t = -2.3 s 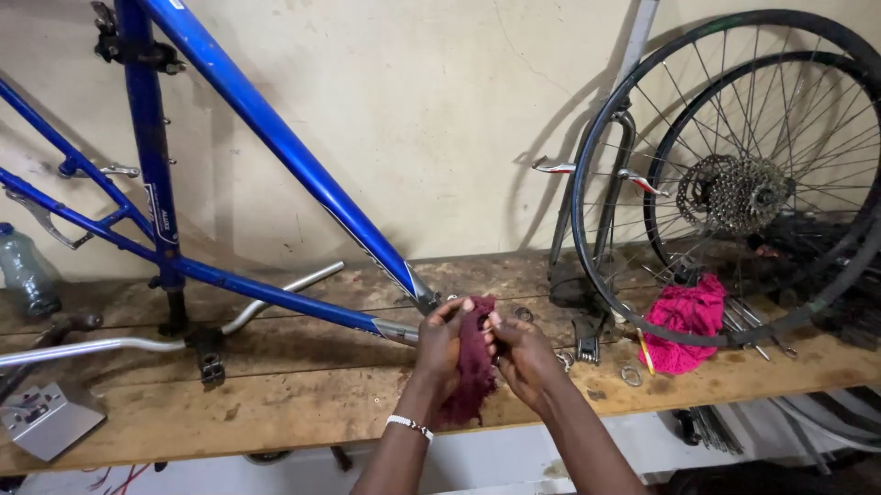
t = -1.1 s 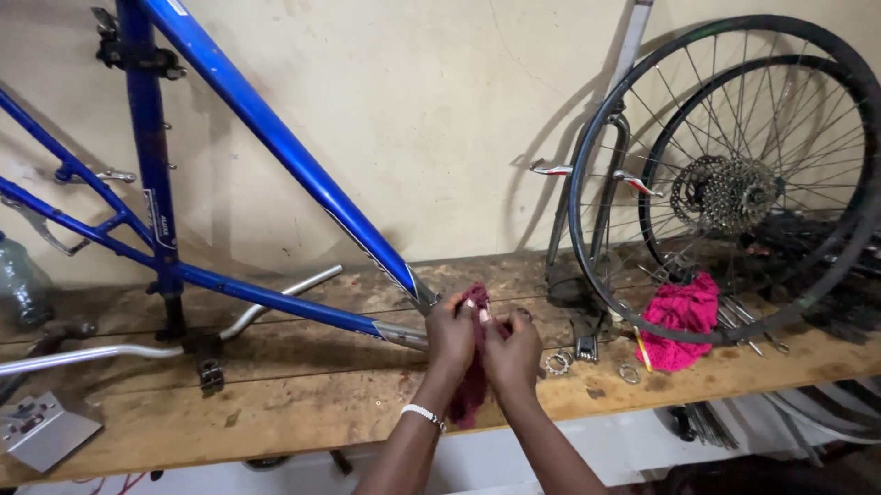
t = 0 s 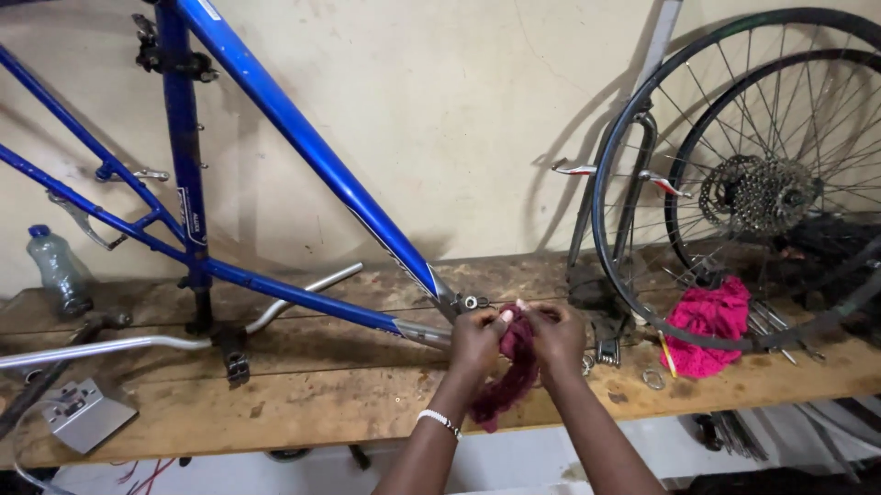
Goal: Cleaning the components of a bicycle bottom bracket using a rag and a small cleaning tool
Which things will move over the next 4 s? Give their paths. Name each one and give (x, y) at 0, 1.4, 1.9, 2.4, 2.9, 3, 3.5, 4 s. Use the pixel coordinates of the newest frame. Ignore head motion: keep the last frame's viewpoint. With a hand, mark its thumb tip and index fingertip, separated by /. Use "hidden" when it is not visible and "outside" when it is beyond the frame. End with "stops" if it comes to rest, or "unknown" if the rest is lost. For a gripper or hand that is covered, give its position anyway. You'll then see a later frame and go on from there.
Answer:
maroon rag: (513, 364) (504, 363) (504, 375) (504, 380) (507, 377) (505, 373) (504, 352) (503, 341)
thin metal ring: hidden (495, 317) (501, 316) (506, 316) (517, 311) (518, 306) hidden hidden
left hand: (510, 317)/(510, 326) (498, 312)/(497, 303) (504, 312)/(496, 309) (493, 313)/(492, 307) (516, 315)/(510, 310) (515, 310)/(510, 304) (497, 323)/(517, 305) (500, 325)/(497, 309)
right hand: (515, 308)/(525, 310) (508, 316)/(513, 322) (509, 327)/(516, 319) (512, 334)/(513, 331) (527, 325)/(534, 315) (513, 333)/(526, 318) (515, 307)/(518, 295) (518, 302)/(521, 297)

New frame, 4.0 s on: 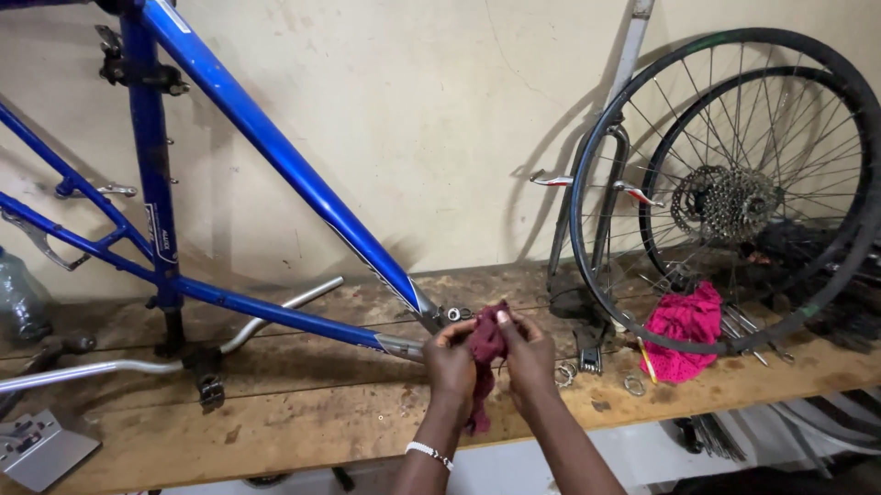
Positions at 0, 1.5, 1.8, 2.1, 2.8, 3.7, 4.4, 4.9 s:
maroon rag: (485, 355) (482, 365) (481, 366) (489, 374) (486, 378) (504, 354) (504, 374) (489, 377)
thin metal ring: hidden (478, 326) hidden hidden hidden hidden hidden (451, 312)
left hand: (481, 338)/(478, 322) (473, 309)/(477, 312) (476, 306)/(471, 304) (482, 307)/(490, 303) (483, 315)/(484, 301) (489, 333)/(500, 326) (498, 335)/(509, 327) (452, 313)/(455, 306)
right hand: (498, 315)/(501, 310) (490, 310)/(483, 311) (476, 317)/(472, 316) (486, 306)/(484, 336) (489, 314)/(485, 314) (513, 359)/(509, 346) (510, 328)/(496, 329) (488, 323)/(481, 321)

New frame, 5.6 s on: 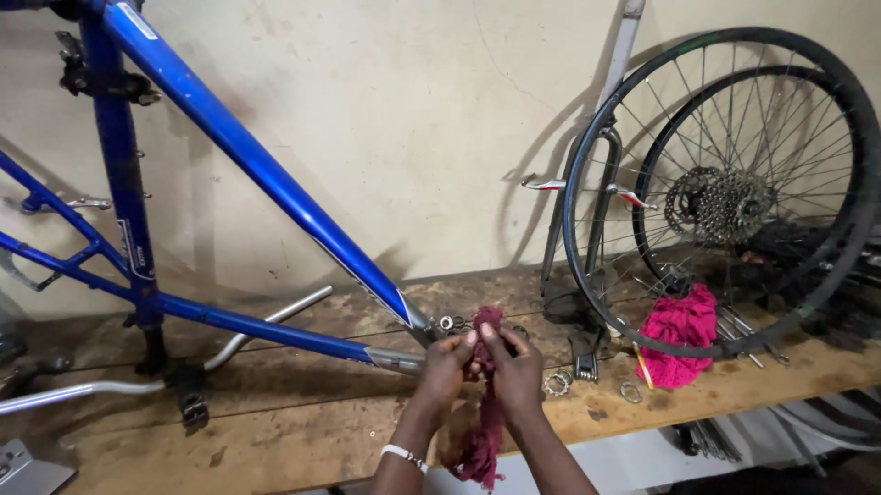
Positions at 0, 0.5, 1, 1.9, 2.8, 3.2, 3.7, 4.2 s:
maroon rag: (486, 399) (483, 403) (485, 429) (442, 430) (442, 433) (445, 436) (447, 435) (451, 432)
thin metal ring: hidden hidden (481, 354) (481, 354) (467, 343) (467, 346) (462, 361) (458, 357)
left hand: (475, 332)/(476, 352) (472, 335)/(478, 354) (472, 378)/(485, 386) (417, 389)/(424, 382) (427, 376)/(422, 375) (432, 363)/(427, 363) (440, 360)/(431, 358) (448, 361)/(439, 357)
right hand: (484, 328)/(483, 332) (493, 339)/(501, 326) (487, 385)/(492, 384) (537, 395)/(532, 391) (470, 346)/(470, 351) (477, 344)/(479, 357) (457, 366)/(464, 363) (460, 363)/(468, 355)

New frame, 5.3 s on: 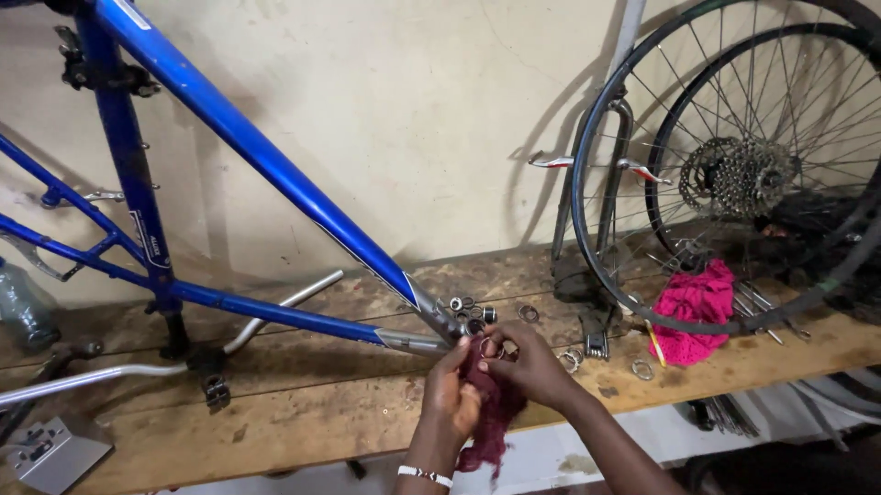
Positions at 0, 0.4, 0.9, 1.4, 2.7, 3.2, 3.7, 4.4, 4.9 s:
maroon rag: (491, 401) (501, 387) (510, 381) (507, 393) (507, 414) (503, 390) (504, 383) (497, 401) (488, 378)
thin metal ring: (491, 349) (496, 345) (503, 355) hidden hidden hidden (497, 324) hidden hidden
left hand: (470, 340)/(478, 337) (490, 348)/(476, 331) (501, 351)/(477, 326) (516, 332)/(492, 325) (495, 327)/(491, 321) (494, 334)/(484, 323) (491, 312)/(497, 315) (471, 298)/(472, 293) (472, 313)/(477, 314)
right hand: (482, 362)/(482, 343) (517, 345)/(510, 360) (542, 332)/(524, 327) (516, 328)/(509, 331) (508, 319)/(511, 342) (498, 332)/(495, 320) (505, 300)/(501, 312) (470, 308)/(476, 315) (480, 297)/(476, 294)

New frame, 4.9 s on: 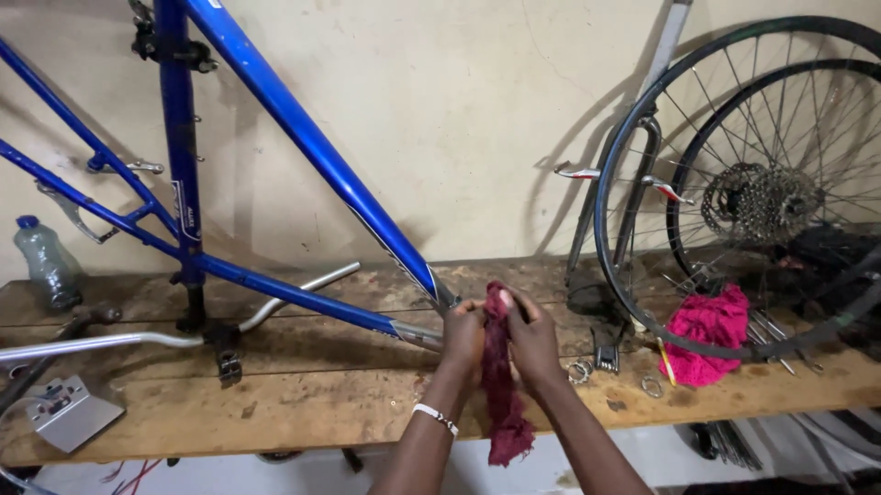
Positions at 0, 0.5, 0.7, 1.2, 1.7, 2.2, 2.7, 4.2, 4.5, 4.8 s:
maroon rag: (501, 371) (498, 382) (501, 378) (503, 384) (494, 383) (492, 391) (497, 395) (503, 382) (501, 388) (507, 384)
thin metal ring: hidden hidden hidden hidden hidden (483, 312) hidden (496, 339) (490, 332) (505, 344)
left hand: (489, 308)/(493, 309) (500, 302)/(495, 301) (499, 302)/(492, 298) (501, 305)/(496, 306) (490, 309)/(485, 306) (472, 312)/(470, 311) (483, 328)/(487, 303) (491, 323)/(472, 310) (484, 320)/(469, 316) (506, 324)/(498, 320)
right hand: (501, 291)/(496, 289) (509, 290)/(505, 299) (516, 294)/(505, 297) (523, 301)/(512, 307) (492, 309)/(494, 305) (485, 321)/(485, 312) (482, 328)/(484, 320) (503, 339)/(508, 324) (493, 349)/(500, 330) (513, 317)/(516, 312)

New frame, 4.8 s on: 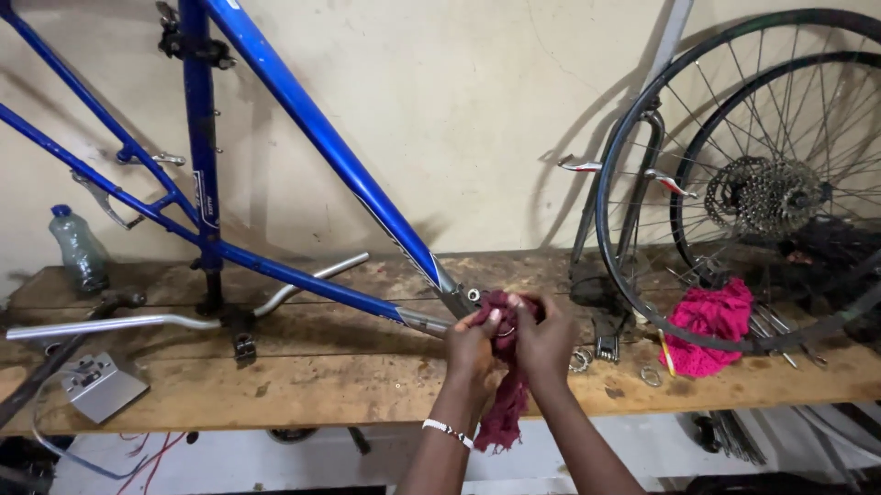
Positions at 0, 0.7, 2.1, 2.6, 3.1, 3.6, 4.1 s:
thin metal ring: (504, 327) hidden hidden hidden hidden hidden (496, 301)
left hand: (505, 308)/(499, 305) (488, 297)/(487, 295) (510, 292)/(498, 297) (506, 298)/(503, 297) (492, 294)/(498, 298) (487, 294)/(492, 299) (482, 311)/(492, 307)
right hand: (511, 300)/(514, 296) (495, 302)/(510, 309) (513, 293)/(526, 293) (515, 285)/(523, 292) (502, 292)/(510, 305) (530, 306)/(520, 314) (489, 307)/(488, 288)

